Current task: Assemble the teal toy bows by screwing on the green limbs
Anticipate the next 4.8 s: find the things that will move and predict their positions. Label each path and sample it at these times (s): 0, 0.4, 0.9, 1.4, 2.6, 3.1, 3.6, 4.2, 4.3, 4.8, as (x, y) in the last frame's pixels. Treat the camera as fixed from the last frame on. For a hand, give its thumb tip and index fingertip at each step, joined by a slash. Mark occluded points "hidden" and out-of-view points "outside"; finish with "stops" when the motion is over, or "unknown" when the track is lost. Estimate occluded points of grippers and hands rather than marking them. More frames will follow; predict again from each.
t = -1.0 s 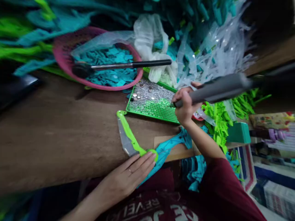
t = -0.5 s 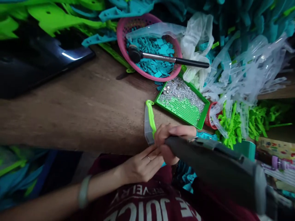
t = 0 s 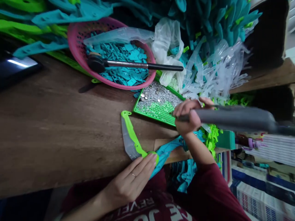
grey electric screwdriver: (228, 118) (206, 101) (183, 99) (150, 97) (228, 106) stops
teal toy bow body: (170, 147) (170, 147) (170, 147) (170, 147) (151, 144) (159, 147) (167, 151) (154, 158) stops
green limb inner half: hidden hidden hidden hidden hidden hidden (225, 112) (203, 189) (196, 186) outside
left hand: (146, 181)/(156, 165) (148, 174)/(158, 163) (152, 177)/(158, 165) (153, 177)/(159, 165) (140, 164)/(150, 154) unknown
right hand: (191, 109)/(192, 100) (179, 101)/(185, 96) unknown

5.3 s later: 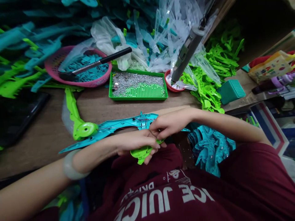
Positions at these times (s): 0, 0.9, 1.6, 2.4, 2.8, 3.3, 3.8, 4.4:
green limb inner half: (147, 150) (150, 107) (169, 104) (164, 117) (166, 116) (166, 116) (165, 115) (168, 113)
left hand: (159, 150)/(152, 156) (157, 119)/(153, 127) (161, 126)/(154, 139) (165, 125)/(161, 139) (169, 122)/(164, 133) (167, 120)/(163, 128) (166, 121)/(167, 126) (166, 118)/(164, 120)
right hand: (159, 139)/(161, 139) (169, 117)/(168, 115) (163, 130)/(157, 133) (173, 110)/(177, 115) (172, 106)/(169, 108) (177, 112)/(173, 105) (173, 114)/(170, 115) (172, 112)/(172, 116)

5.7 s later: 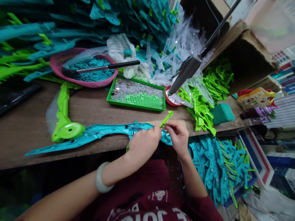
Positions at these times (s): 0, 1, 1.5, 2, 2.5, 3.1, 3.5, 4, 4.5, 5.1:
green limb inner half: (163, 124) (162, 127) (162, 126) (162, 126) (161, 125) (161, 126) (161, 127) (181, 126) (224, 120) (178, 130)
left hand: (157, 131)/(153, 133) (156, 134)/(153, 138) (153, 134)/(152, 138) (152, 134)/(152, 139) (155, 132)/(151, 137) (154, 135)/(151, 140) (157, 135)/(151, 140) (174, 132)/(170, 131) (189, 136)/(188, 128) (164, 138)/(165, 138)
right hand: (167, 127)/(165, 126) (165, 130)/(163, 130) (163, 130)/(163, 129) (164, 129)/(163, 129) (164, 129)/(163, 128) (165, 130)/(160, 126) (164, 130)/(161, 127) (178, 130)/(177, 125) (224, 125)/(215, 121) (185, 121)/(186, 124)

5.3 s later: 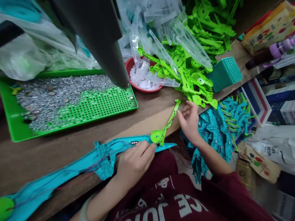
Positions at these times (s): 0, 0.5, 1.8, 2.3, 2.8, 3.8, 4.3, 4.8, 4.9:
green limb inner half: (166, 126) (165, 127) (160, 124) (156, 128) (156, 128) (155, 130) (163, 117) stops
left hand: (153, 148)/(154, 147) (160, 151)/(161, 152) (146, 142)/(148, 146) (146, 141)/(147, 145) (147, 143)/(148, 147) (137, 136)/(138, 139) (135, 135)/(136, 140) (140, 145)/(138, 145) (146, 150)/(144, 145)
right hand: (178, 113)/(182, 107) (167, 137)/(165, 136) (160, 131)/(161, 133) (158, 130)/(161, 132) (157, 127)/(158, 128) (155, 130)/(154, 132) (145, 142)/(148, 138) (149, 144)/(147, 139) (149, 143)/(146, 139)

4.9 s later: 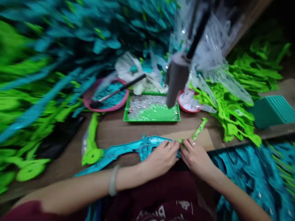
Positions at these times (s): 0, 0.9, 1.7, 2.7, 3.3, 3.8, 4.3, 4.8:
green limb inner half: (195, 133) (192, 135) (187, 135) (181, 136) (178, 137) (176, 137) (178, 135) (186, 125)
clear plastic blade insert: hidden hidden (241, 132) (186, 132) (186, 136) (187, 129) stops
green limb cover half: hidden hidden hidden hidden hidden hidden (239, 106) (181, 139)
left hand: (177, 155)/(175, 150) (175, 156)/(178, 151) (177, 155)/(172, 158) (161, 158)/(170, 149) unknown
right hand: (180, 150)/(178, 146) (213, 51)/(216, 61) (237, 133)/(237, 132) (183, 134)/(186, 136) (185, 135)/(186, 124) (245, 66)/(249, 64) (248, 91)/(244, 93) (183, 129)/(187, 130)

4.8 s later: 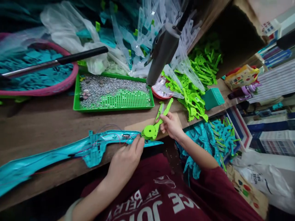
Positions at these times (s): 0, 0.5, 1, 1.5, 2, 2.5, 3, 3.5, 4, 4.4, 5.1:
grey electric screwdriver: (162, 54) (162, 54) (162, 54) (162, 54) (162, 54) (162, 54) (123, 57) (139, 47) (183, 85) (183, 87) (174, 64)
green limb cover half: (158, 124) (155, 123) (153, 128) (153, 128) (153, 127) (155, 122) (150, 124) (150, 127) (152, 130) (151, 130) (152, 126)
left hand: (135, 147)/(143, 139) (134, 148)/(147, 136) (137, 145)/(141, 139) (136, 145)/(143, 135) (133, 146)/(145, 137) (144, 145)/(151, 134) (140, 145)/(146, 135) (140, 149)/(148, 137) (138, 156)/(146, 143) (137, 156)/(146, 143) (139, 151)/(147, 139)
right hand: (160, 114)/(162, 116) (151, 136)/(153, 121) (146, 140)/(150, 129) (144, 139)/(147, 129) (158, 118)/(155, 111) (155, 80)/(150, 65) (111, 73)/(118, 66) (128, 67)/(133, 59) (169, 93)/(172, 89) (168, 95)/(170, 90) (156, 82)/(157, 73)

